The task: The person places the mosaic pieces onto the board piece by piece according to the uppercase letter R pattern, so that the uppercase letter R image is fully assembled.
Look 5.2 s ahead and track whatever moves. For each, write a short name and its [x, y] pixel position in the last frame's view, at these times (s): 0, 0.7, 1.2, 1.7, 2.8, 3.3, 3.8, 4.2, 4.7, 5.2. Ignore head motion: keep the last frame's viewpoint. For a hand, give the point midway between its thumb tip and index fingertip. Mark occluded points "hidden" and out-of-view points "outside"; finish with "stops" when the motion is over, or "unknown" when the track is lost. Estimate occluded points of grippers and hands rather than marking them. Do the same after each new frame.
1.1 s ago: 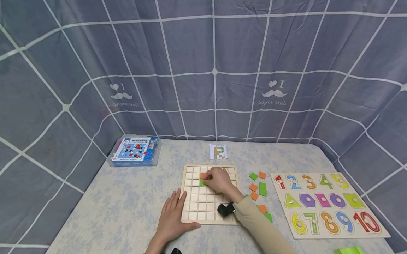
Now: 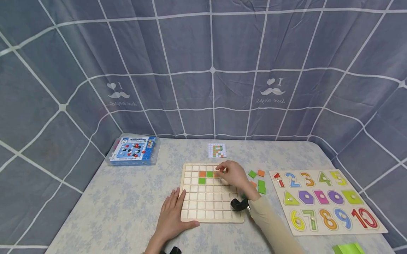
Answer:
orange square tile: [261, 173] [261, 173] [261, 173] [261, 173] [261, 172] [262, 171] [250, 168] [228, 174] [208, 182] [201, 187]
right hand: [214, 173] [245, 165] [257, 166] [259, 169] [258, 174] [259, 172] [247, 169] [224, 176] [204, 183] [198, 188]

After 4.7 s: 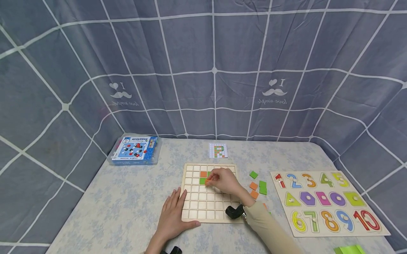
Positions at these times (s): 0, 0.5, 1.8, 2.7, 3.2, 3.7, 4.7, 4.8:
orange square tile: [209, 182] [202, 187] stops
right hand: [205, 184] [199, 188] [200, 188] [218, 178] [240, 170] [248, 171] [249, 174] [250, 174]

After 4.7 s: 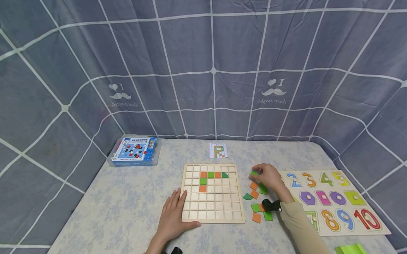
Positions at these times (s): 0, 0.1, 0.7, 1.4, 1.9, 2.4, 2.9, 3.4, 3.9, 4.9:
green square tile: [254, 174] [254, 174] [254, 174] [254, 174] [252, 173] [232, 176] [210, 186] [201, 194] stops
right hand: [249, 174] [250, 174] [250, 175] [250, 175] [248, 174] [230, 179] [207, 189] [199, 196] stops

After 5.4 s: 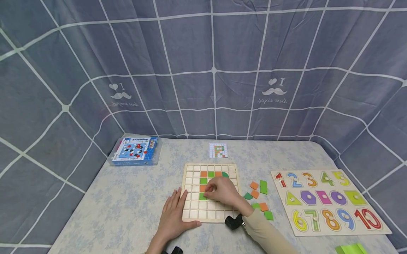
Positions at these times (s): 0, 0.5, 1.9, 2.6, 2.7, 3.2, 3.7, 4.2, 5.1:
orange square tile: [254, 186] [254, 186] [254, 186] [254, 185] [254, 185] [255, 182] [237, 183] [212, 192] [203, 204]
right hand: [203, 194] [223, 183] [249, 181] [250, 185] [250, 185] [249, 184] [231, 184] [207, 195] [197, 205]

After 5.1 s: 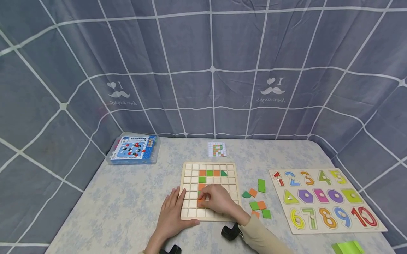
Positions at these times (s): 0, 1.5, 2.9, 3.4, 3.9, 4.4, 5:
right hand: [196, 204] [212, 193] [256, 180] stops

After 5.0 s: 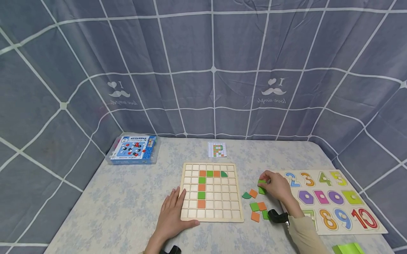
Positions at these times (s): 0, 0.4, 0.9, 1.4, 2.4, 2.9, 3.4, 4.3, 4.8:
green square tile: [262, 182] [254, 182] [227, 194] [204, 208] [199, 213] stops
right hand: [258, 183] [249, 184] [222, 196] [200, 212] [195, 215] [197, 214] [197, 214] [207, 203] [236, 184]

